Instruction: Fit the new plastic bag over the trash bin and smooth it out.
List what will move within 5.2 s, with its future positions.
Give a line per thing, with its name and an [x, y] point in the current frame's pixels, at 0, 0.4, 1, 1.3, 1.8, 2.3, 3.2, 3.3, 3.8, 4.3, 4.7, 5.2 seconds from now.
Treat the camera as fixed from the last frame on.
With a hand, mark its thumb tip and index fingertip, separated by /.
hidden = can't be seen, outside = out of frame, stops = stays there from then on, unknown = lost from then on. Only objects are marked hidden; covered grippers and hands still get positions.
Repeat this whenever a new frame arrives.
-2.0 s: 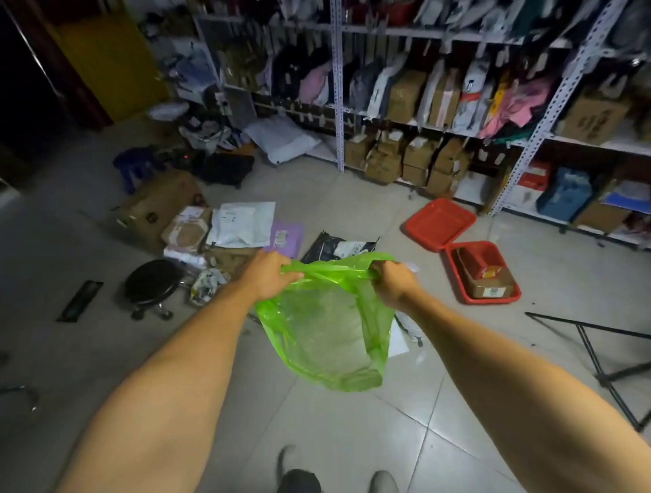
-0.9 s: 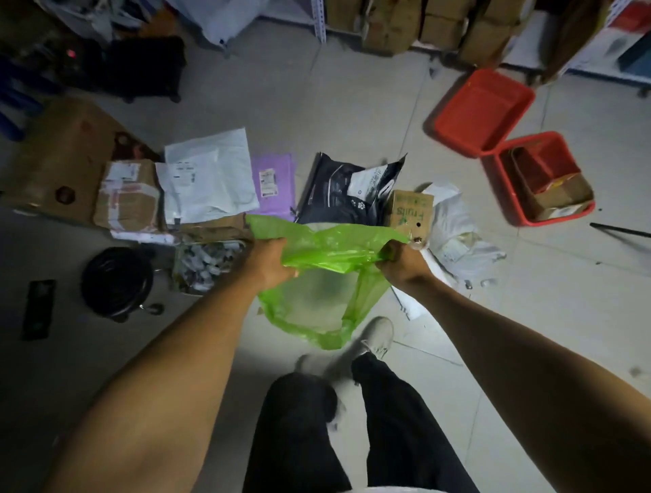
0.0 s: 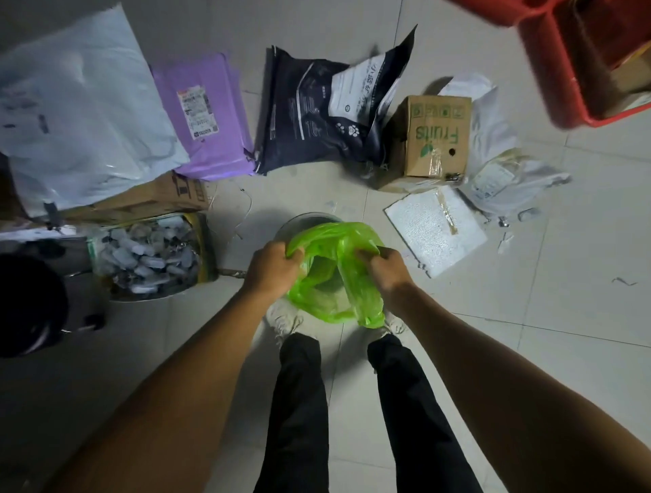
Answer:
empty green plastic bag: [334, 272] [308, 274] [305, 263] [301, 261] [309, 261] [311, 257] [316, 260] [317, 259] [317, 253] [316, 262] stops
left hand: [303, 246]/[296, 260] [273, 242]/[266, 259] [280, 240]/[276, 245] [280, 238]/[273, 238] [274, 241]/[283, 237] [299, 257]/[281, 212] [288, 249]/[281, 221] [293, 244]/[283, 218] [286, 244]/[279, 211] [291, 251]/[271, 232] [281, 268]/[271, 250] [289, 273]/[285, 254]
right hand: [354, 254]/[354, 253] [329, 253]/[336, 246] [318, 245]/[321, 254] [312, 240]/[313, 238] [338, 240]/[342, 236] [303, 268]/[323, 234] [358, 245]/[349, 225] [359, 239]/[354, 217] [354, 219]/[351, 202] [361, 242]/[357, 229] [358, 269]/[356, 264] [359, 281]/[359, 269]

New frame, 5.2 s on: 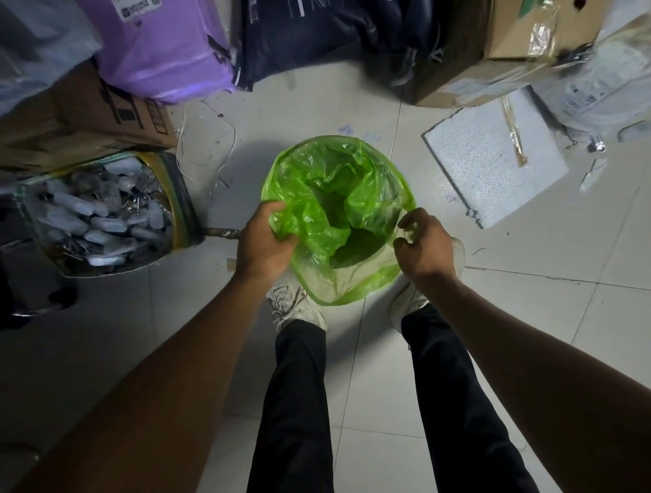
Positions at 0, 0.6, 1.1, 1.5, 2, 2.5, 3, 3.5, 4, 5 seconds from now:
empty green plastic bag: [339, 217] [335, 207] [333, 202] [338, 199] [340, 195] [352, 196] [349, 200] [335, 201] stops
left hand: [294, 235]/[287, 207] [282, 227]/[278, 218] [283, 219]/[265, 213] [280, 213]/[272, 202] [278, 200]/[264, 183] [274, 198]/[273, 159] [282, 201]/[272, 169] [262, 218]/[248, 178] [199, 364]/[175, 260] outside
right hand: [400, 243]/[399, 225] [410, 214]/[399, 185] [334, 229]/[321, 220] [298, 237]/[306, 199] [316, 233]/[304, 193] [308, 220]/[310, 172] [306, 216]/[305, 175] [299, 260]/[303, 205] [311, 414]/[328, 291] outside

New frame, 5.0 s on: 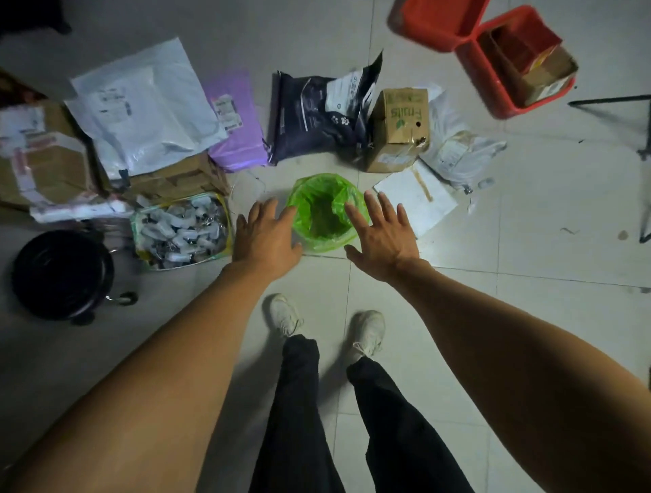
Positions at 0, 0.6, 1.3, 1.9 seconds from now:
left hand: [297, 245]/[291, 207] [290, 225]/[287, 199] [299, 226]/[295, 198] [301, 222]/[300, 200]
right hand: [346, 245]/[349, 200] [315, 231]/[315, 201] [326, 222]/[329, 197] [336, 229]/[334, 210]

